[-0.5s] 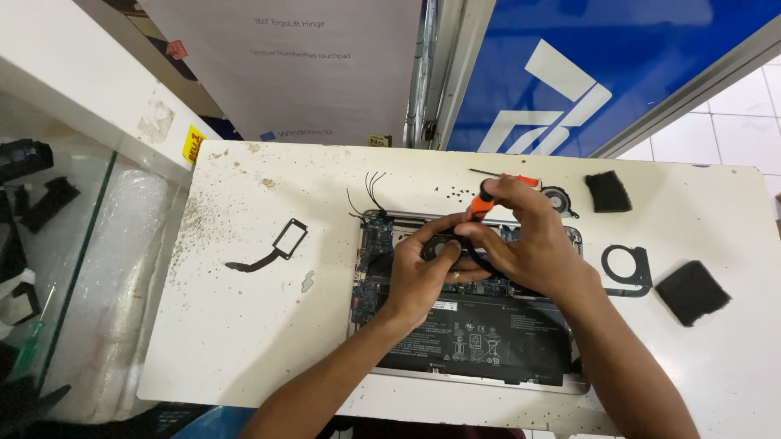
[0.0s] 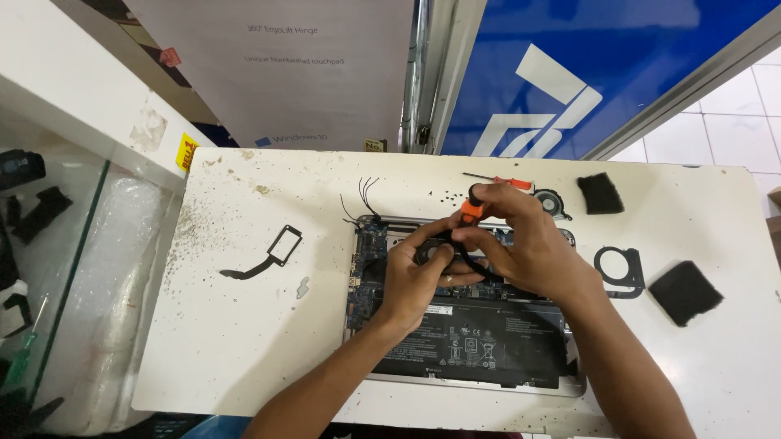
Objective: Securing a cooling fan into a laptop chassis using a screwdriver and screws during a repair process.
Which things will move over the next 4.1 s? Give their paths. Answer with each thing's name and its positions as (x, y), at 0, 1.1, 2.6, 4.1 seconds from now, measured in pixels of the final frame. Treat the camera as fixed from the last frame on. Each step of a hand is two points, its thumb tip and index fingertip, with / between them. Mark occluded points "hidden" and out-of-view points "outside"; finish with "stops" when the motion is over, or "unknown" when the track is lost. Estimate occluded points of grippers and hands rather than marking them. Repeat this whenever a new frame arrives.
orange and black screwdriver: (471, 211) (477, 210) (487, 197) (468, 207)
right hand: (461, 232)/(478, 187) (472, 245)/(482, 188) (468, 233)/(505, 175) (455, 240)/(473, 181)

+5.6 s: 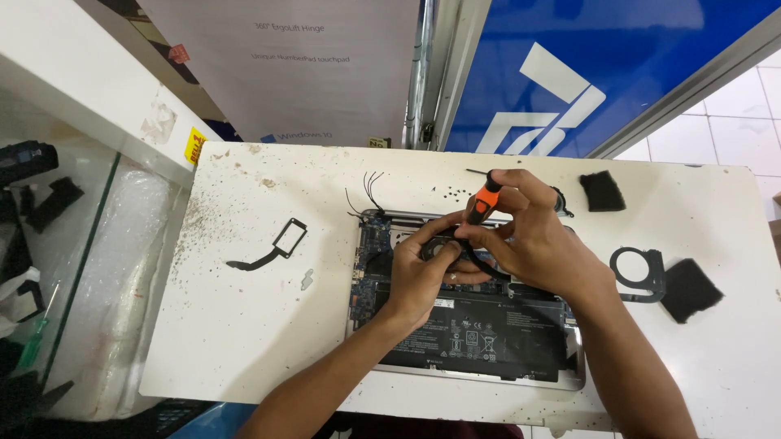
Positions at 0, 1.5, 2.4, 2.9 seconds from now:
right hand: (463, 231)/(494, 171) (464, 234)/(498, 171) (486, 217)/(508, 196) (485, 219)/(503, 197)

